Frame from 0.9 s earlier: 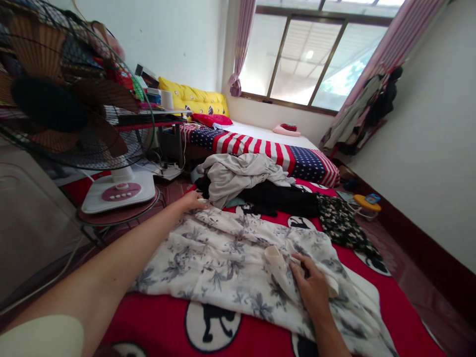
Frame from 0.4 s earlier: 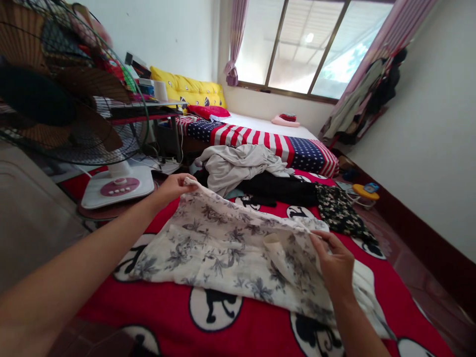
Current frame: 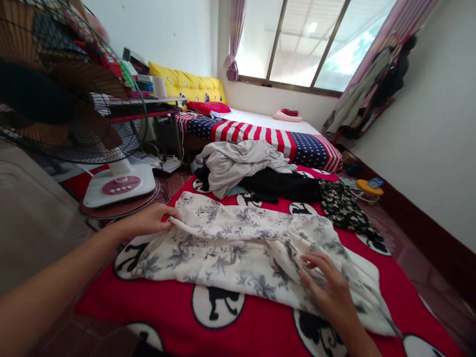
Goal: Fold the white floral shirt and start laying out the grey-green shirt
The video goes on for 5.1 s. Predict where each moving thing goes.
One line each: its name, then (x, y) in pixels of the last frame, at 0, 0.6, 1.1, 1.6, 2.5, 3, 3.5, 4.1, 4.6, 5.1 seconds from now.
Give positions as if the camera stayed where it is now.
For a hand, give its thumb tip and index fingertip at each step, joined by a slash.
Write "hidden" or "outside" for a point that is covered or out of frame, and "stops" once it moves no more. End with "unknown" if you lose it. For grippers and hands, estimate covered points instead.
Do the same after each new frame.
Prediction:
white floral shirt: (249, 253) (251, 255) (247, 251) (229, 245) (236, 245) (235, 244) (231, 246) (235, 245) (251, 256) (254, 254)
left hand: (173, 227)/(180, 228) (205, 229)/(212, 232) (210, 238)/(211, 242) (283, 238)/(285, 225) (281, 251)/(289, 228) (282, 252)/(292, 234) unknown
right hand: (302, 270)/(302, 260) (307, 246)/(302, 242) (301, 261)/(295, 259) (291, 269)/(285, 266) (343, 225)/(341, 228) (338, 226)/(338, 221) (342, 245)/(334, 239) (323, 244)/(342, 235) (307, 248)/(313, 232) (309, 247)/(313, 232)

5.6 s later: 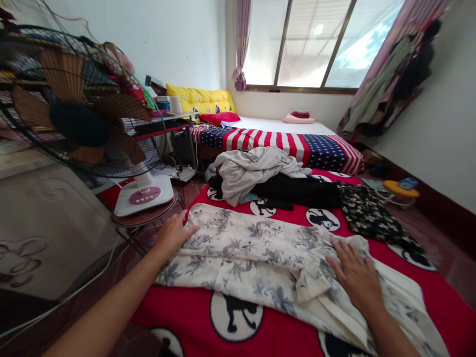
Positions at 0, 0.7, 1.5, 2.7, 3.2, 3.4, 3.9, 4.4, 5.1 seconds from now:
white floral shirt: (275, 266) (282, 267) (331, 274) (348, 282) (344, 282) (347, 282) (346, 281) (342, 280) (340, 280)
left hand: (196, 226)/(188, 213) (213, 233)/(210, 229) (249, 228)/(246, 220) (314, 285)/(312, 256) stops
right hand: (332, 259)/(333, 243) (196, 295)/(222, 232) (388, 280)/(388, 269) (367, 246)/(347, 232) (409, 267)/(398, 264) (379, 269)/(376, 266) (369, 271)/(365, 270) (409, 268)/(400, 272) (373, 240)/(368, 236)

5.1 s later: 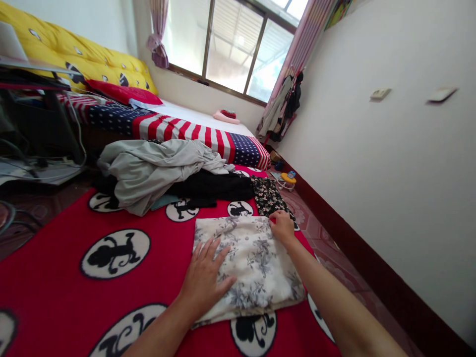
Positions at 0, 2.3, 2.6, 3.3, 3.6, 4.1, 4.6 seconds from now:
white floral shirt: (247, 266) (299, 153) (291, 166) (272, 197) stops
grey-green shirt: (154, 170) (154, 170) (154, 170) (154, 170) (154, 170) (165, 165) (203, 254)
left hand: (231, 275)/(231, 248) (207, 244)/(214, 243) (210, 244)/(216, 245) (215, 254)/(219, 253) (194, 224)/(203, 217) (169, 179)/(167, 163) (223, 355)/outside
right hand: (271, 220)/(269, 217) (340, 135)/(327, 136) unknown

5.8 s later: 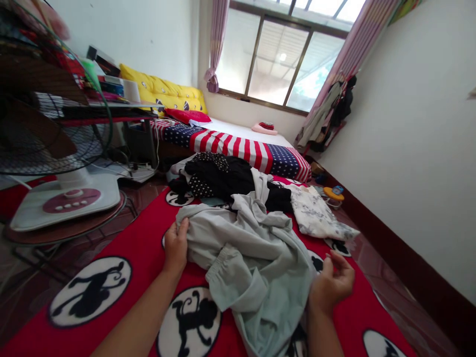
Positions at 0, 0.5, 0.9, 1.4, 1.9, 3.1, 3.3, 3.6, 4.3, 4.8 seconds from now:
grey-green shirt: (249, 263) (250, 258) (245, 262) (250, 263) (263, 247) (244, 260) (251, 241) (238, 283) (238, 285) (245, 285)
left hand: (186, 218)/(189, 219) (180, 219)/(192, 225) (198, 222)/(202, 218) (213, 233)/(219, 234) (213, 229)/(221, 225) (204, 227)/(202, 221) (177, 215)/(175, 210) (168, 219)/(159, 210) (212, 238)/(210, 223) (205, 229)/(200, 223)
right hand: (326, 257)/(329, 253) (233, 287)/(223, 277) (341, 256)/(353, 245) (228, 276)/(224, 269) (291, 262)/(301, 250) (293, 240)/(296, 236) (339, 243)/(353, 242) (323, 267)/(330, 260) (269, 265)/(271, 259) (316, 241)/(319, 231)

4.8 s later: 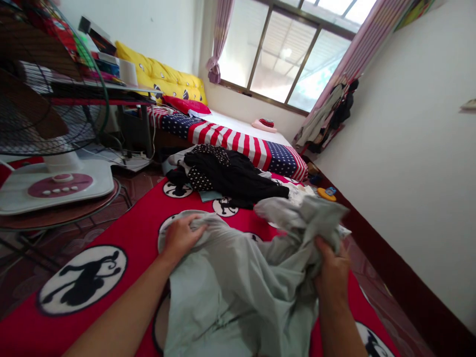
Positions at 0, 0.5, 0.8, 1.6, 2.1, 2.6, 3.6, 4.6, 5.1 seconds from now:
grey-green shirt: (245, 278) (230, 252) (226, 251) (258, 216) (248, 239) (240, 272) (228, 264) (226, 272) (228, 268)
left hand: (204, 222)/(199, 216) (167, 209)/(163, 207) (197, 226)/(187, 222) (181, 183)/(190, 172) (167, 242)/(184, 239) (156, 297)/(159, 286) (224, 237)/(229, 223) stops
right hand: (314, 238)/(316, 228) (328, 259)/(340, 254) (270, 260)/(278, 235) (348, 207)/(341, 201) (331, 281)/(325, 276) (331, 313)/(323, 299) (263, 218)/(269, 219) (282, 273)/(282, 275) (289, 228)/(290, 228)

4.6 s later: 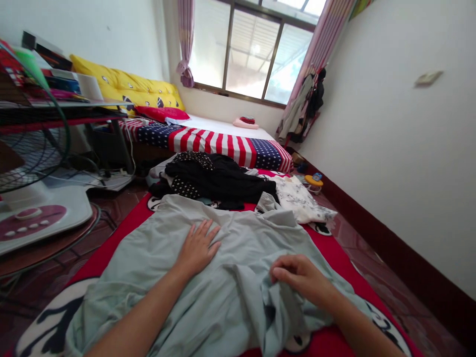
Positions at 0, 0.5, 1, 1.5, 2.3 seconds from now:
grey-green shirt: (223, 278) (226, 273) (225, 286) (231, 271) (232, 246)
left hand: (218, 243)/(220, 228) (218, 242)/(220, 228) (191, 225)/(202, 204) (177, 190)/(178, 189) (214, 259)/(219, 236)
right hand: (275, 268)/(276, 270) (279, 222)/(280, 222) (292, 276)/(288, 250) (307, 211)/(310, 215) (292, 245)/(292, 234)

